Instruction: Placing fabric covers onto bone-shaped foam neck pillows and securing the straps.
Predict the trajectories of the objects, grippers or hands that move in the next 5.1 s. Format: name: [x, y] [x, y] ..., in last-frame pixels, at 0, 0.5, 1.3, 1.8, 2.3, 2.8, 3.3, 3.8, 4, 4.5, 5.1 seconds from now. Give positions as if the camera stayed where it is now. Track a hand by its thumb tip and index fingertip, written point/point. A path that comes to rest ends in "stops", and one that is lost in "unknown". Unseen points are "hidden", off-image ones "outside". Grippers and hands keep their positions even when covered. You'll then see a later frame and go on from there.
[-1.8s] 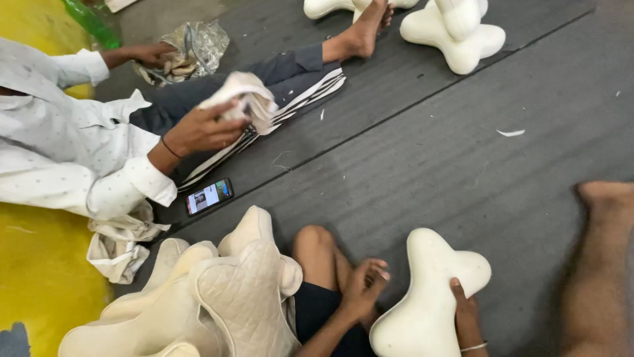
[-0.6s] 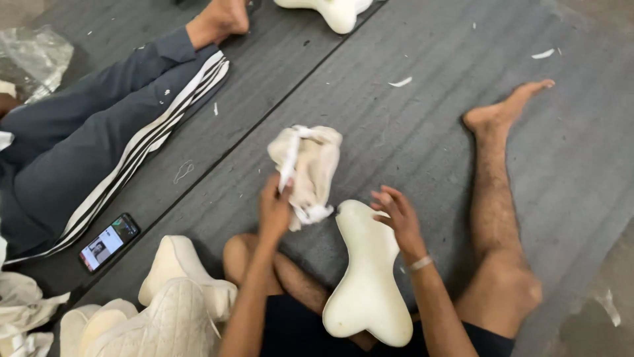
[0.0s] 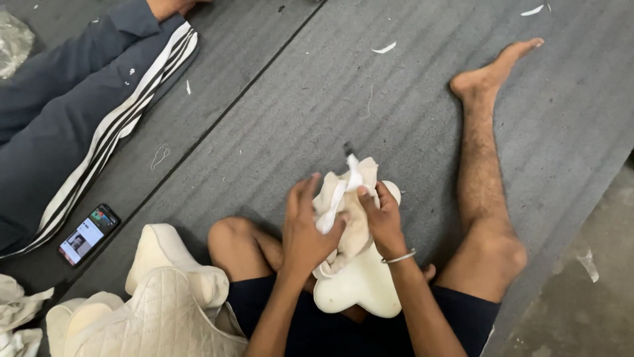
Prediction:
beige fabric pillow cover with strap: [347, 216] [344, 238] [353, 260] [351, 262] [329, 243] [314, 187] [337, 209] [334, 210] [339, 208] [335, 224] [344, 231]
left hand: [343, 214]/[316, 174] [322, 214]/[336, 209] [330, 230]/[343, 231] [311, 266]/[326, 258] [253, 244]/[319, 219] [238, 223]/[314, 162] [312, 220]/[316, 206] [332, 241]/[343, 219] [342, 229]/[345, 221] [309, 225]/[332, 215] [310, 220]/[338, 211]
right hand: [361, 188]/[357, 181] [366, 219]/[387, 190] [398, 239]/[367, 235] [387, 204]/[363, 210] [383, 190]/[372, 191] [320, 272]/[337, 235] [369, 206]/[363, 218] [340, 261]/[340, 213] [347, 270]/[338, 230] [349, 250]/[349, 214] [361, 249]/[355, 235]

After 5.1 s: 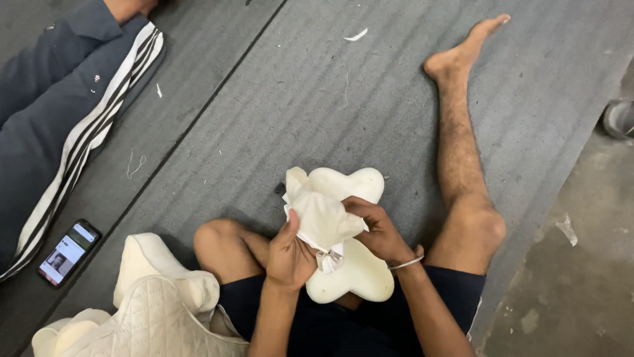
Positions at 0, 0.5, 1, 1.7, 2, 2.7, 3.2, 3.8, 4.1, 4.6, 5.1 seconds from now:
white bone-shaped foam pillow: [351, 253] [351, 253] [351, 253] [351, 253] [351, 253] [351, 253] [351, 253] [348, 244] [353, 241] [468, 240] [342, 269]
beige fabric pillow cover with strap: [322, 218] [307, 221] [305, 205] [321, 200] [317, 211] [319, 228] [288, 208] [302, 151] [305, 176] [317, 199] [297, 199]
left hand: [289, 212]/[317, 200] [285, 212]/[306, 201] [255, 208]/[304, 187] [321, 237]/[325, 220] [320, 257]/[333, 232] [303, 223]/[323, 216] [288, 213]/[293, 197] [319, 191]/[325, 180] [315, 218]/[312, 203] [344, 260]/[328, 245] [336, 240]/[323, 194]
right hand: [343, 236]/[336, 222] [334, 225]/[328, 214] [345, 224]/[345, 204] [345, 184]/[340, 185] [333, 187]/[346, 190] [351, 244]/[365, 237] [365, 218]/[364, 207] [370, 222]/[381, 216] [354, 223]/[359, 210] [497, 246]/[494, 228] [394, 244]/[391, 191]

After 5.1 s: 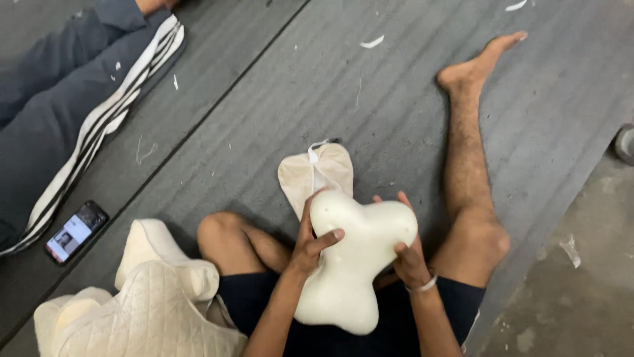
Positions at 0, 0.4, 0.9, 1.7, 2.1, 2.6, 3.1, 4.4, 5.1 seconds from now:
white bone-shaped foam pillow: [352, 258] [324, 260] [329, 297] [322, 244] [320, 234] [332, 251] [338, 248] [308, 246] [313, 242]
left hand: [341, 237]/[330, 192] [333, 223]/[305, 204] [356, 274]/[343, 217] [298, 184]/[303, 178] [301, 187]/[304, 176] [331, 174]/[333, 156] [318, 186]/[314, 175] [280, 180]/[294, 177] [312, 203]/[302, 201]
right hand: [398, 246]/[398, 194] [340, 238]/[379, 208] [340, 252]/[352, 216] [313, 197]/[315, 184] [314, 194]/[325, 164] [318, 193]/[333, 172] [328, 194]/[341, 176] [307, 224]/[314, 186] [320, 208]/[324, 184]

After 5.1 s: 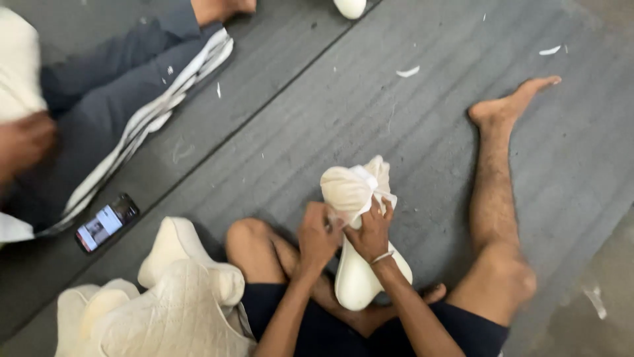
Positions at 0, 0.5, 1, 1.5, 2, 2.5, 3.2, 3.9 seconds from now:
white bone-shaped foam pillow: [362, 250] [368, 254] [363, 241] [362, 229] [366, 229] [373, 234] [364, 244] [358, 240]
beige fabric pillow cover with strap: [357, 192] [356, 192] [353, 191] [347, 180] [356, 184] [359, 185] [342, 184] [341, 184]
left hand: [342, 217]/[331, 213] [340, 207]/[333, 204] [343, 212]/[342, 210] [337, 212]/[341, 203] [381, 205]/[369, 184] [370, 205]/[363, 190] [345, 204]/[342, 198] [357, 206]/[353, 195]
right hand: [346, 223]/[353, 199] [345, 219]/[346, 198] [341, 215]/[342, 201] [387, 192]/[398, 181] [391, 208]/[387, 203] [409, 199]/[399, 200] [361, 194]/[373, 195] [364, 200]/[367, 208]

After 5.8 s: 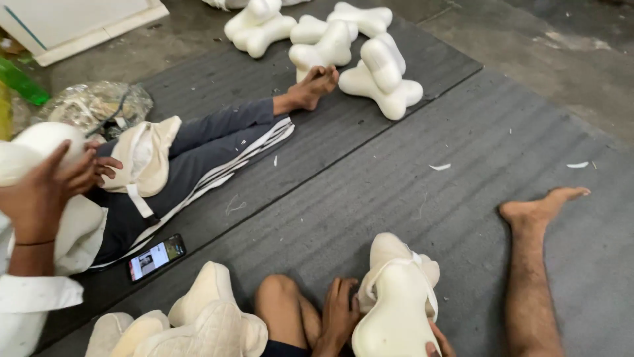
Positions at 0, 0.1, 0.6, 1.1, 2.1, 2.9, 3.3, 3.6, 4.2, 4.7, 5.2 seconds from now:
white bone-shaped foam pillow: [398, 309] [411, 320] [418, 297] [416, 316] [410, 307] [435, 346] [427, 348] [404, 327] [383, 314] [375, 313] [386, 300]
beige fabric pillow cover with strap: [396, 263] [405, 270] [444, 273] outside [385, 328] [394, 333] [400, 322] [395, 337] [398, 327] [392, 324] [397, 318]
left hand: [360, 298]/[359, 289] [371, 325]/[371, 304] [404, 348]/[374, 299] [389, 290]/[406, 258] [412, 304]/[381, 268] [403, 316]/[412, 287] [405, 286]/[406, 280] [414, 285]/[413, 283] [392, 274]/[397, 267] [383, 277]/[387, 272] [384, 265]/[390, 261]
right hand: [450, 352]/[442, 334] [451, 347]/[441, 331] [422, 354]/[437, 324] [442, 332]/[457, 264] [415, 345]/[456, 283] [435, 354]/[499, 345] outside/[471, 343] [411, 340]/[423, 313] [382, 320]/[383, 291] [370, 314]/[384, 286] [363, 311]/[388, 279]

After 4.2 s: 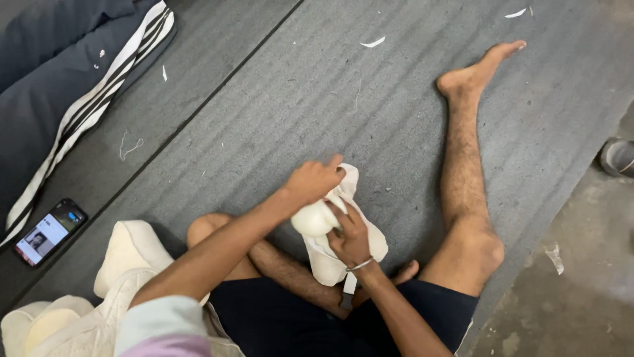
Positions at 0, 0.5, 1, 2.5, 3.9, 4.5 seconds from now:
white bone-shaped foam pillow: [327, 223] [321, 220] [329, 209] stops
beige fabric pillow cover with strap: [344, 230] [338, 228] [342, 222] [338, 218] [334, 212] [330, 207]
left hand: [333, 179]/[337, 171] [324, 185]/[328, 178] [324, 170]/[330, 164] [290, 198]/[296, 195] [300, 182]/[300, 174] [309, 199]/[307, 187]
right hand: [327, 228]/[324, 202] [316, 222]/[327, 193] [307, 224]/[328, 188] [316, 218]/[340, 184] [328, 212]/[318, 197] [313, 199]/[312, 183]

